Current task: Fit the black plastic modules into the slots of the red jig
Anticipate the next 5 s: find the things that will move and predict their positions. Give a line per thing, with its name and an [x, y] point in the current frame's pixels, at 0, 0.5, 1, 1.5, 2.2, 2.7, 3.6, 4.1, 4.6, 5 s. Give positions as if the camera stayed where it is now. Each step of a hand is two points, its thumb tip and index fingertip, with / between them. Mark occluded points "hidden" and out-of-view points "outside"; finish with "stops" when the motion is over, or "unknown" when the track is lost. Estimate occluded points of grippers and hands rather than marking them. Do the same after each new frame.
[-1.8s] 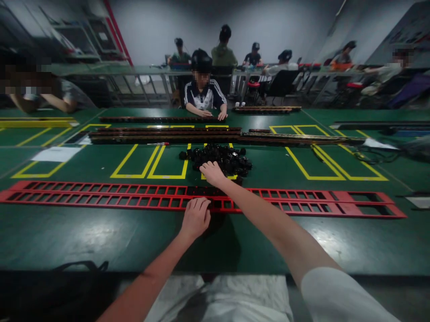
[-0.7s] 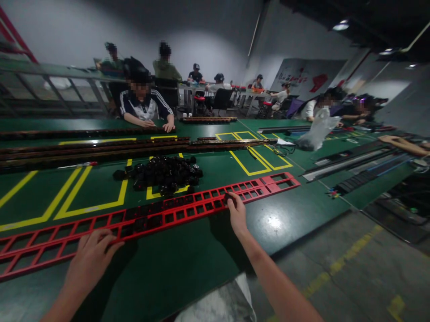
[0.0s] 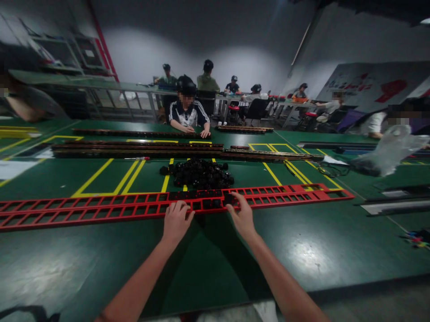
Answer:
black plastic module: [230, 199] [197, 204] [195, 205] [195, 205] [195, 207] [194, 207] [193, 209] [193, 202] [194, 205] [194, 206]
right hand: [230, 203]/[232, 193] [203, 208]/[197, 197] [199, 208]/[195, 198] [200, 207]/[195, 197] [199, 208]/[196, 201] [197, 206]/[195, 202] [196, 209]/[193, 202] [196, 210]/[193, 202] [197, 208]/[198, 199] [198, 208]/[197, 200]

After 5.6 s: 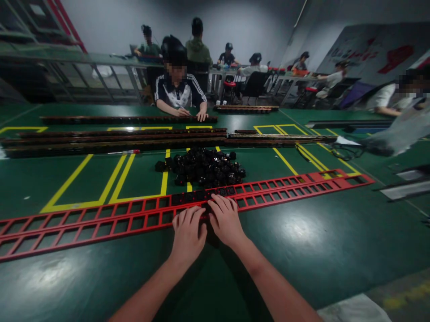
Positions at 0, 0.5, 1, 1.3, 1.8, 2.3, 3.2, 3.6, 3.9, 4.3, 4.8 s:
black plastic module: hidden [180, 178] [192, 210] [195, 210] stops
black plastic module: hidden hidden hidden hidden hidden hidden [232, 180] [235, 176] [233, 179] [194, 211] [190, 212]
left hand: [200, 220]/[204, 208] [181, 182]/[179, 177] [194, 218]/[196, 207] [195, 216]/[197, 206] [196, 216]/[193, 214] [195, 216]/[194, 215] [192, 215]/[200, 209] [193, 215]/[200, 208] [193, 214]/[195, 200] [193, 215]/[193, 204] [187, 215]/[189, 206]
right hand: [212, 213]/[208, 203] [213, 214]/[208, 203] [214, 216]/[208, 204] [214, 216]/[208, 204] [214, 215]/[209, 204] [214, 216]/[208, 205] [230, 181]/[230, 172] [234, 178]/[235, 173] [228, 179]/[226, 174] [196, 212]/[191, 204] [193, 221]/[190, 204]

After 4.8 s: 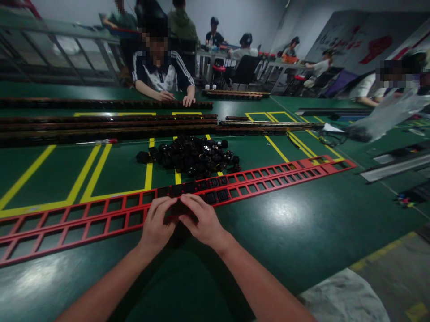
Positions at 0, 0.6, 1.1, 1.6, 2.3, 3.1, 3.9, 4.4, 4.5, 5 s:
black plastic module: [178, 207] [241, 181] [240, 192] [237, 194] stops
black plastic module: hidden hidden hidden hidden hidden [163, 161] [165, 164] [161, 200] [162, 207] [168, 209]
left hand: [175, 209]/[177, 199] [178, 210]/[183, 203] [179, 212]/[186, 208] [179, 212]/[186, 208] [180, 213]/[187, 210] [166, 181]/[163, 168] [162, 173]/[165, 161] [163, 203]/[154, 202] [167, 211]/[158, 211] [169, 216]/[167, 214]
right hand: [182, 216]/[178, 198] [240, 184]/[240, 173] [233, 189]/[239, 192] [232, 191]/[237, 192] [234, 189]/[233, 192] [233, 189]/[231, 192] stops

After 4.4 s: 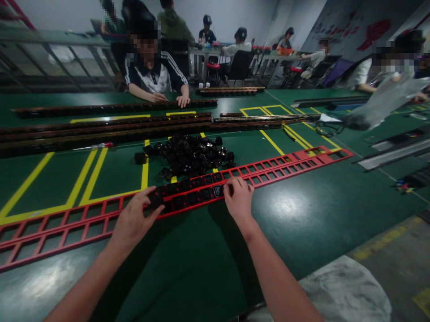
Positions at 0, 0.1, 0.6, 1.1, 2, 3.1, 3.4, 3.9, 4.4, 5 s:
long red slotted jig: [185, 192] [185, 192] [185, 192] [185, 192] [185, 192] [185, 192] [186, 192] [189, 192] [185, 193] [194, 189]
black plastic module: [155, 199] [156, 205] [162, 207] [163, 205] [165, 206] hidden hidden hidden hidden hidden
left hand: [159, 201]/[149, 201] [163, 209]/[153, 209] [165, 214]/[162, 212] [163, 211]/[167, 207] [164, 209]/[167, 208] [173, 213]/[172, 213] [192, 207]/[190, 208] unknown
right hand: [228, 185]/[225, 185] [228, 185]/[225, 185] [227, 185]/[225, 186] [227, 185]/[225, 185] [228, 185]/[225, 185] [229, 185]/[228, 179] [230, 185]/[229, 178] [229, 186]/[225, 182] [227, 186]/[224, 182] [238, 183]/[244, 171]

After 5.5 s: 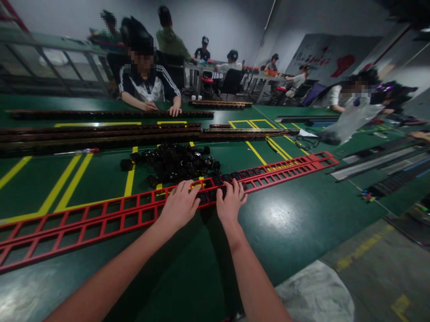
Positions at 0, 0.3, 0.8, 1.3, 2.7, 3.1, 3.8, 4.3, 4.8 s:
black plastic module: hidden hidden hidden [190, 164] [206, 170] [205, 169] [208, 169] [201, 179] [201, 179]
left hand: [198, 198]/[199, 188] [175, 205]/[178, 195] stops
right hand: [222, 190]/[224, 183] [217, 192]/[214, 187] [207, 177]/[204, 174] [196, 173]/[192, 165] [217, 181]/[207, 171] [212, 177]/[208, 170] [217, 176]/[221, 161] [212, 187]/[201, 178] [213, 186]/[200, 177]

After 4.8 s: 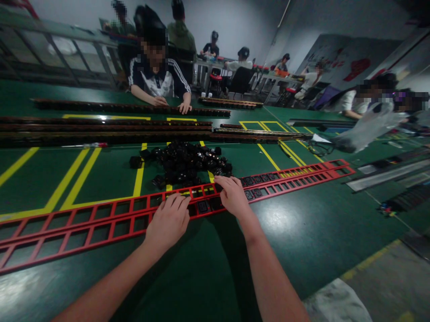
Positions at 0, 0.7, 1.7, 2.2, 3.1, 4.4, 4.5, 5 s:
black plastic module: hidden hidden hidden [188, 164] [218, 182] [209, 188] stops
right hand: [225, 191]/[212, 181] [223, 188]/[217, 191] [196, 188]/[192, 181] [180, 180]/[178, 174] [214, 183]/[217, 172] [201, 188]/[207, 182] stops

